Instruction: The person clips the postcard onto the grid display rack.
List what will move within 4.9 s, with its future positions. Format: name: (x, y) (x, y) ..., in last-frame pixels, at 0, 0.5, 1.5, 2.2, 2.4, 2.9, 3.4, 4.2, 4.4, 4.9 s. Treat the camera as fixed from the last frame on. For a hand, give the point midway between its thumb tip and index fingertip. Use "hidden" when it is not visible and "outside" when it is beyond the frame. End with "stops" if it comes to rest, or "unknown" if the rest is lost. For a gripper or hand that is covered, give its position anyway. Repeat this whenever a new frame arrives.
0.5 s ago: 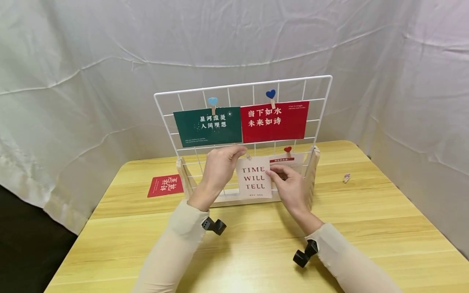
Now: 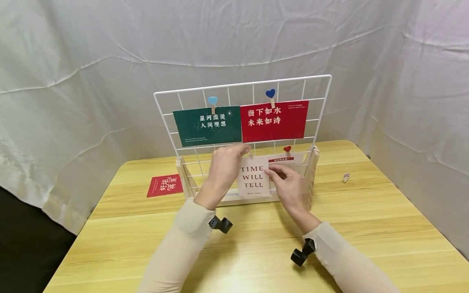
left hand: (250, 149) (250, 150) (250, 150) (250, 150) (249, 150) (247, 153) (246, 158) (240, 171) (237, 174) (230, 183)

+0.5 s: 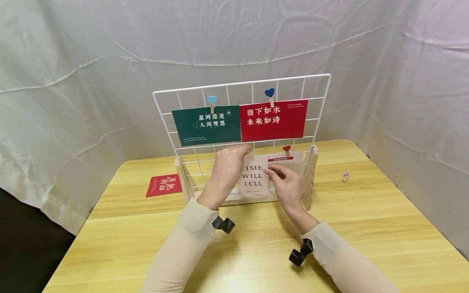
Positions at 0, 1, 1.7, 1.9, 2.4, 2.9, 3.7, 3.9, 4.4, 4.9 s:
left hand: (250, 149) (249, 149) (249, 149) (248, 149) (246, 153) (245, 158) (239, 171) (237, 174) (229, 183) (219, 189)
right hand: (267, 168) (266, 167) (265, 168) (265, 167) (265, 168) (265, 168) (265, 169) (265, 169) (266, 172) (274, 178)

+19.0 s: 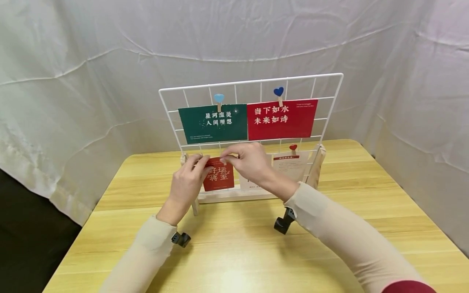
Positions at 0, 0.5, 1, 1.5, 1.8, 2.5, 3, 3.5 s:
right hand: (223, 157) (216, 154) (213, 153) (212, 153) (211, 153) (211, 154) (213, 155) (215, 157)

